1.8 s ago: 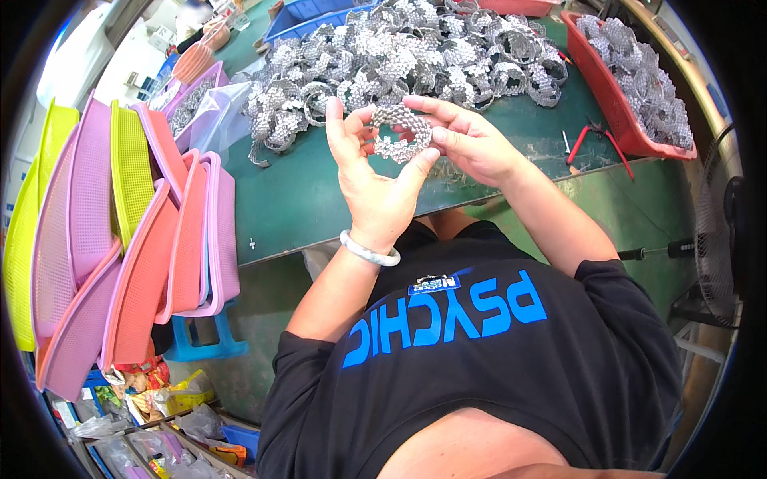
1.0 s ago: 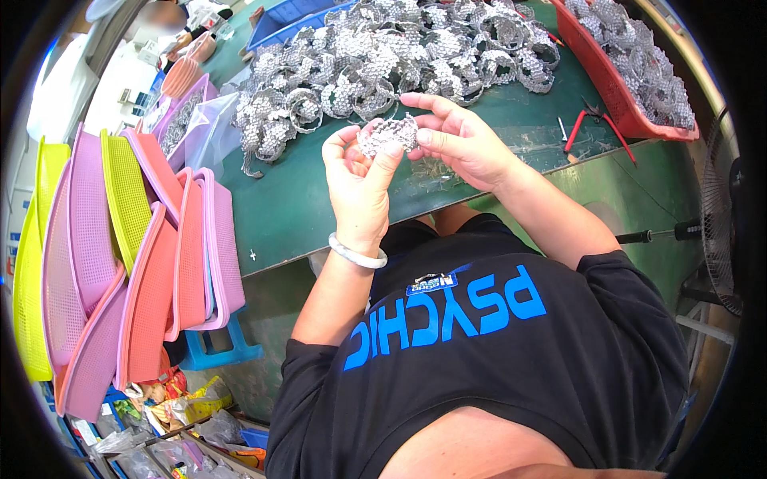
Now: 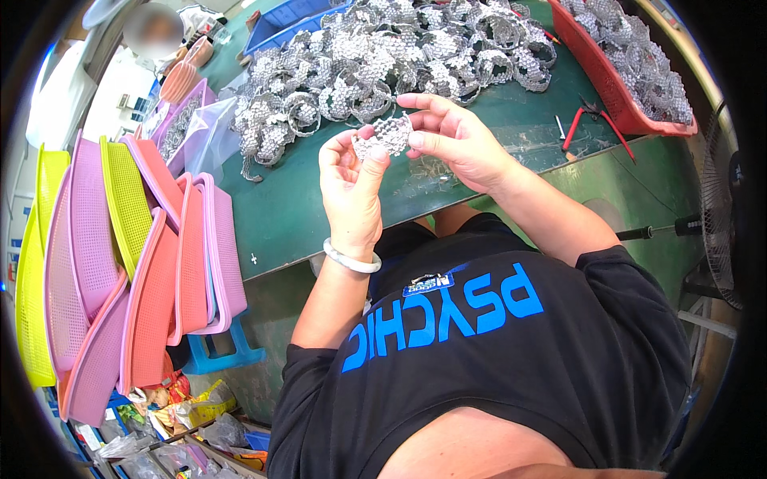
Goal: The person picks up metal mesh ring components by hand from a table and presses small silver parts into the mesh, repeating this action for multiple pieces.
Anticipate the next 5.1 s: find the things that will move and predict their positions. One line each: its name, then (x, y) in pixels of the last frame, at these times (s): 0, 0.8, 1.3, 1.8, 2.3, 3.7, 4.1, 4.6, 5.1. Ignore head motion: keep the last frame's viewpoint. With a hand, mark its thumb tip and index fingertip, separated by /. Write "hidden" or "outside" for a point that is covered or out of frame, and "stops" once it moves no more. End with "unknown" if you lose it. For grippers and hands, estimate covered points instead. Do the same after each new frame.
silver metal mesh ring: (382, 137) (355, 139) (342, 153) (344, 155) (369, 176) (403, 137) (402, 134) (394, 132) (382, 134)
left hand: (375, 146)/(355, 132) (318, 152)/(345, 131) (322, 155)/(351, 134) (335, 155)/(368, 135) (347, 146)/(383, 159) (401, 160)/(401, 149) (394, 157)/(386, 148) (378, 159)/(377, 154) (377, 157)/(373, 145)
right hand: (415, 135)/(399, 102) (412, 148)/(393, 105) (401, 197)/(373, 176) (402, 206)/(372, 185) (389, 172)/(364, 147) (407, 126)/(401, 123) (415, 124)/(410, 114) (415, 130)/(413, 116) (413, 146)/(403, 132)

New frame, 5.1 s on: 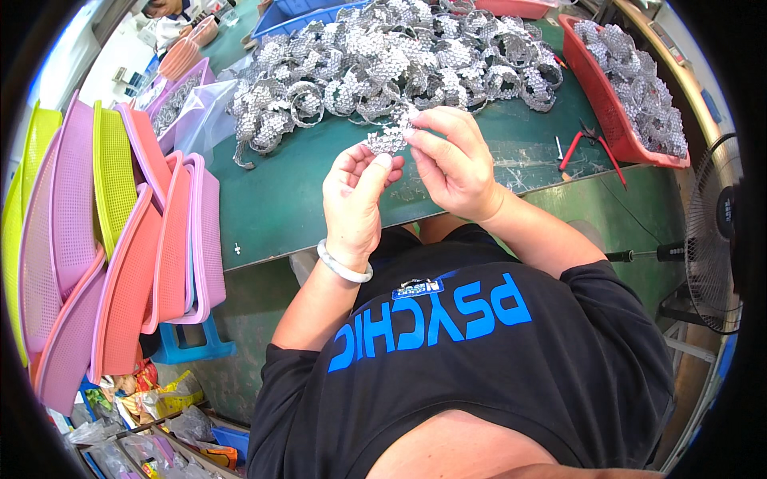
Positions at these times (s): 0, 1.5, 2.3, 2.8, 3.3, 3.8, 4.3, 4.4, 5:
silver metal mesh ring: (391, 133) (375, 140) (368, 162) (334, 164) (320, 282) hidden hidden hidden hidden
left hand: (382, 156)/(378, 143) (359, 154)/(386, 130) (333, 178)/(388, 125) (293, 184)/(353, 134) (315, 272)/(320, 259) (335, 277)/(332, 276) (357, 261)/(364, 259) (365, 258)/(371, 254) (358, 243)/(364, 233)
right hand: (420, 149)/(414, 133) (398, 206)/(380, 193) (385, 241)/(370, 234) (388, 230)/(374, 225) (436, 179)/(424, 175) (448, 122)/(440, 106) (394, 46)/(388, 26) (374, 51)/(368, 30) (404, 5)/outside

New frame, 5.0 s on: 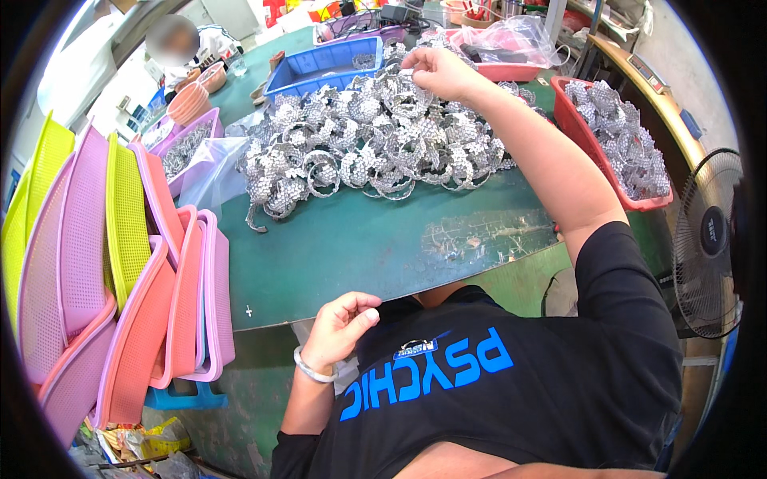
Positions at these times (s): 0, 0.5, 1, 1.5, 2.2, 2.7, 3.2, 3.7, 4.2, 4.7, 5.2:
silver metal mesh ring: (403, 92) (402, 85) (389, 106) (391, 104) (380, 107) (381, 132) (388, 146) (389, 182) (392, 199) stops
silver metal mesh ring: (407, 86) (407, 80) (393, 98) (394, 97) (385, 98) (384, 121) (391, 132) (391, 165) (395, 181) stops
left hand: (373, 311)/(378, 301) (377, 175)/(374, 167) (380, 120)/(378, 122) (380, 119)/(375, 124) (387, 129)/(366, 115) (393, 157)/(376, 167) (382, 182)/(364, 152) (386, 214)/(375, 161) (393, 236)/(378, 165) (388, 242)/(378, 173) (380, 231)/(373, 183)
right hand: (416, 77)/(405, 71) (407, 65)/(401, 66) (397, 117)/(383, 78) (396, 123)/(388, 76) (385, 122)/(381, 71) (395, 141)/(390, 101) (396, 171)/(389, 95) (401, 202)/(390, 131) (406, 210)/(400, 150) (405, 216)/(397, 154) (400, 220)/(396, 149)

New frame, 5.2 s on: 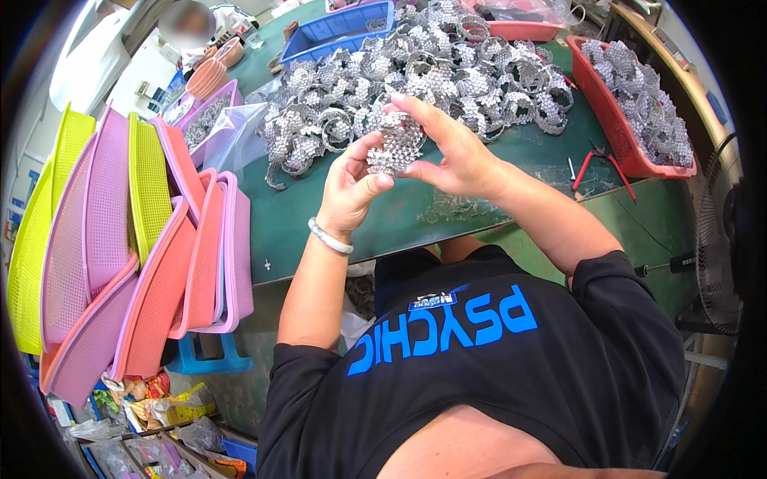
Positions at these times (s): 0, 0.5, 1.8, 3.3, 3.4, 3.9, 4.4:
silver metal mesh ring: (392, 147) (389, 136) (386, 133) (307, 202) stops
silver metal mesh ring: (400, 132) (398, 125) (394, 122) (446, 136) (440, 150) (435, 163) (436, 165)
left hand: (387, 179)/(382, 134) (369, 157)/(388, 137) (365, 149)/(384, 135) (428, 173)/(426, 147) (435, 176)/(437, 156) (446, 196)/(442, 191) (447, 198)/(444, 189)
right hand: (408, 169)/(396, 98) (403, 160)/(392, 82) (404, 154)/(383, 78) (455, 112)/(446, 83) (446, 126)/(435, 97) (430, 142)/(417, 116) (430, 146)/(417, 124)

